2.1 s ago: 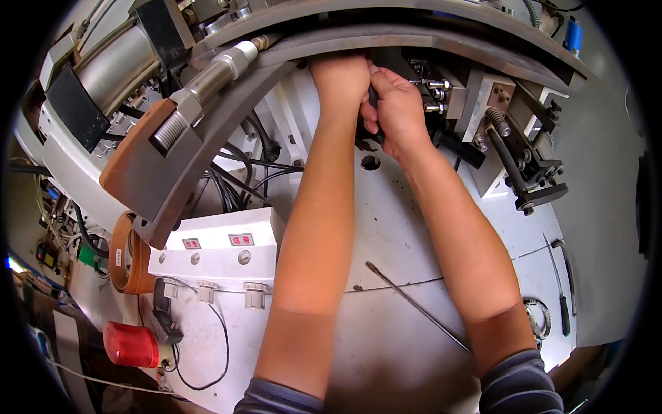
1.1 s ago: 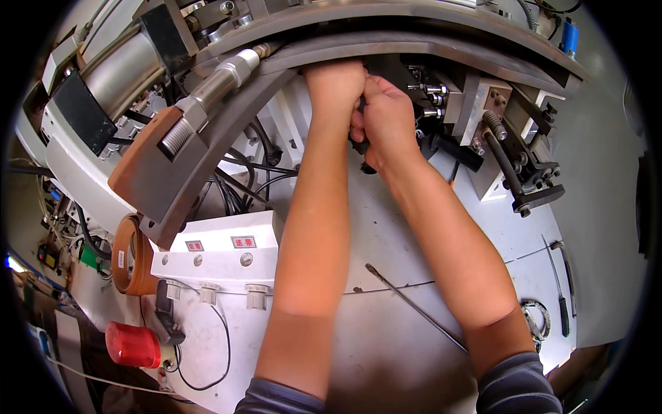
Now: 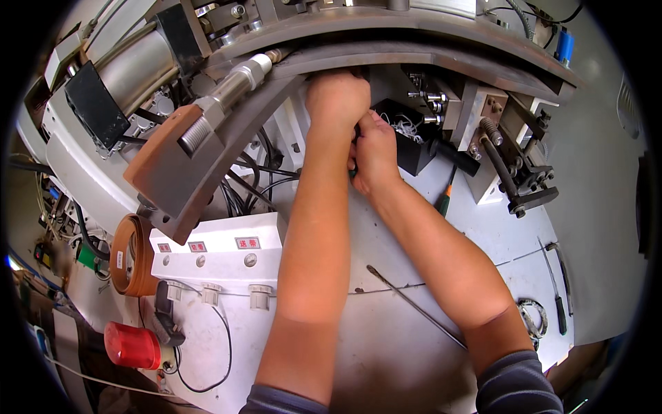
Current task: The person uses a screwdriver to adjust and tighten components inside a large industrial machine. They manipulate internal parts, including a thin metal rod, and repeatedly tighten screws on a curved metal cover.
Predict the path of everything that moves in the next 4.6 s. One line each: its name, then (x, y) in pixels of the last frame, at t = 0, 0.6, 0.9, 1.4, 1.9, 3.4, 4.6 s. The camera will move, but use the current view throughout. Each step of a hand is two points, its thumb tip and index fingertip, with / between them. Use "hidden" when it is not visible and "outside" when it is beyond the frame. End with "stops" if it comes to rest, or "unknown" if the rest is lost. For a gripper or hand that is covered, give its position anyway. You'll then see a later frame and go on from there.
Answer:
black-handled screwdriver: (357, 132) (361, 135) (363, 136) (367, 149) (365, 141) hidden hidden
left hand: (350, 79)/(350, 79) (356, 72)/(350, 73) (357, 70)/(350, 70) (357, 69)/(346, 72) (358, 75)/(349, 76) (363, 69)/(362, 69) (370, 66)/(367, 64)
right hand: (360, 102)/(355, 124) (361, 92)/(353, 106) (363, 102)/(360, 120) (363, 92)/(357, 107) (362, 107)/(357, 118) (359, 108)/(353, 103) (366, 81)/(358, 76)

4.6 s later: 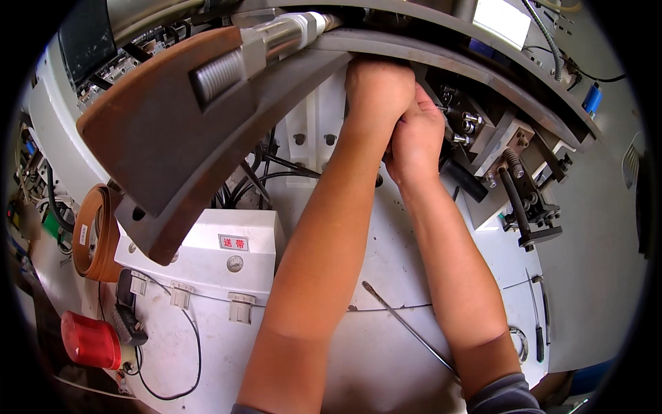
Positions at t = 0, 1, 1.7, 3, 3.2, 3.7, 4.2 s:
left hand: (398, 69)/(394, 67) (402, 56)/(402, 56) (389, 55)/(390, 58) (404, 45)/(395, 37) (401, 48)/(393, 45) (407, 52)/(398, 48) (396, 51)/(396, 48)
right hand: (398, 83)/(387, 76) (395, 85)/(393, 74) (387, 88)/(382, 93) (401, 83)/(394, 69) (401, 81)/(387, 69) (394, 85)/(399, 72) (401, 89)/(402, 72)

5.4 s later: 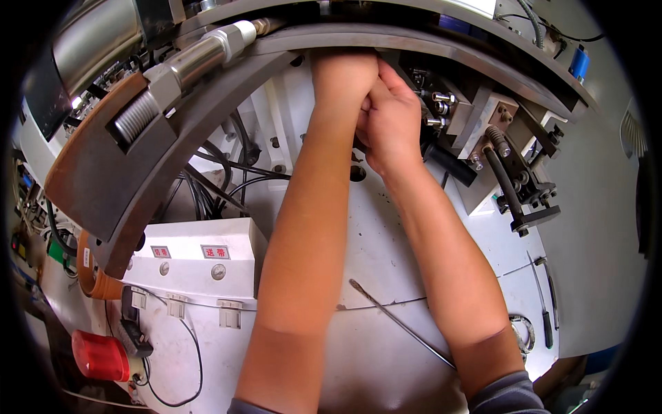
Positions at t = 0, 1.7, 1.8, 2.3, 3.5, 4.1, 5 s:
left hand: (364, 36)/(360, 37) (359, 47)/(357, 55) (358, 47)/(356, 56) (351, 60)/(346, 66) (375, 73)/(361, 73) (359, 68)/(357, 59) (365, 48)/(362, 44)
right hand: (365, 75)/(355, 59) (344, 86)/(348, 68) (343, 88)/(348, 70) (341, 112)/(350, 85) (300, 137)/(311, 134) (319, 127)/(320, 119) (364, 78)/(357, 61)

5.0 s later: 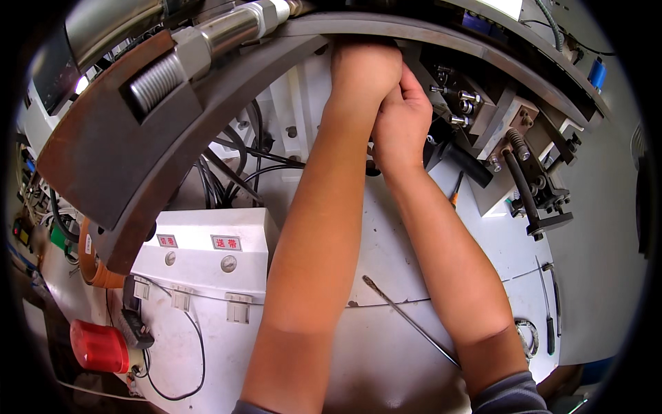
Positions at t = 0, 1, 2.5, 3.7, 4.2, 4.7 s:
left hand: (387, 42)/(383, 38) (396, 53)/(386, 46) (402, 57)/(404, 66) (404, 61)/(401, 62) (398, 58)/(398, 62) (391, 52)/(393, 61)
right hand: (387, 72)/(380, 55) (386, 66)/(380, 55) (394, 65)/(387, 54) (388, 73)/(389, 58) (378, 79)/(377, 74) (385, 77)/(379, 70)

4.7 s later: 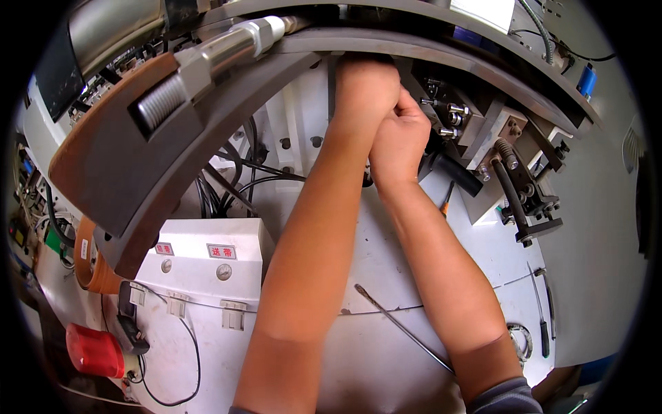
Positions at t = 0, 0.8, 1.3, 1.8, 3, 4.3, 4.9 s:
left hand: (383, 64)/(385, 73) (389, 67)/(386, 67) (392, 66)/(391, 72) (391, 67)/(391, 72) (395, 68)/(395, 67) (387, 55)/(385, 74) (388, 50)/(403, 64)
right hand: (376, 89)/(371, 83) (370, 91)/(376, 79) (365, 108)/(373, 105) (367, 104)/(376, 99) (372, 98)/(379, 87) (364, 105)/(379, 73) (384, 95)/(376, 81)

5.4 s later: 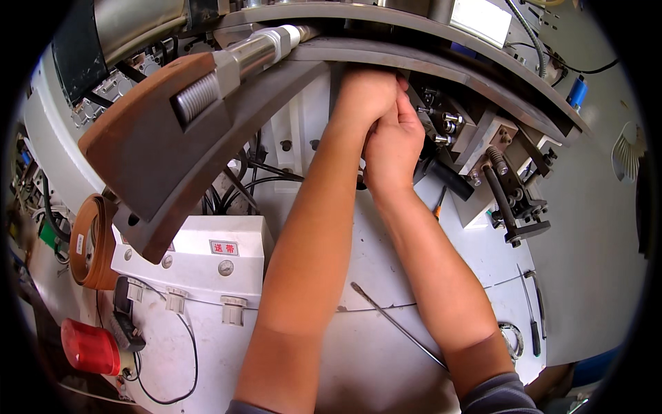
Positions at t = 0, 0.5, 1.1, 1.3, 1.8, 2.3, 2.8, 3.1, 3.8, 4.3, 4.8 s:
black-handled screwdriver: hidden hidden hidden hidden hidden hidden (381, 167) (489, 252) (461, 271) (438, 329) (438, 329)
long yellow-handled screwdriver: (414, 339) (414, 339) (414, 339) (414, 339) (414, 339) (414, 339) (414, 339) (414, 339) (414, 339) (414, 339) (410, 389)
left hand: (392, 64)/(396, 77) (396, 61)/(399, 77) (385, 69)/(382, 83) (381, 77)/(378, 93) (386, 75)/(391, 91) (379, 81)/(377, 95) (392, 97)/(380, 108) (465, 167)/(451, 177) (383, 108)/(378, 102) (456, 274)/(444, 266) outside
right hand: (384, 93)/(378, 78) (387, 94)/(381, 82) (382, 93)/(370, 79) (377, 98)/(365, 82) (385, 93)/(370, 83) (372, 113)/(363, 101) (385, 168)/(372, 161) (489, 291)/(497, 263) (476, 317)/(476, 289) (467, 326)/(468, 302) outside

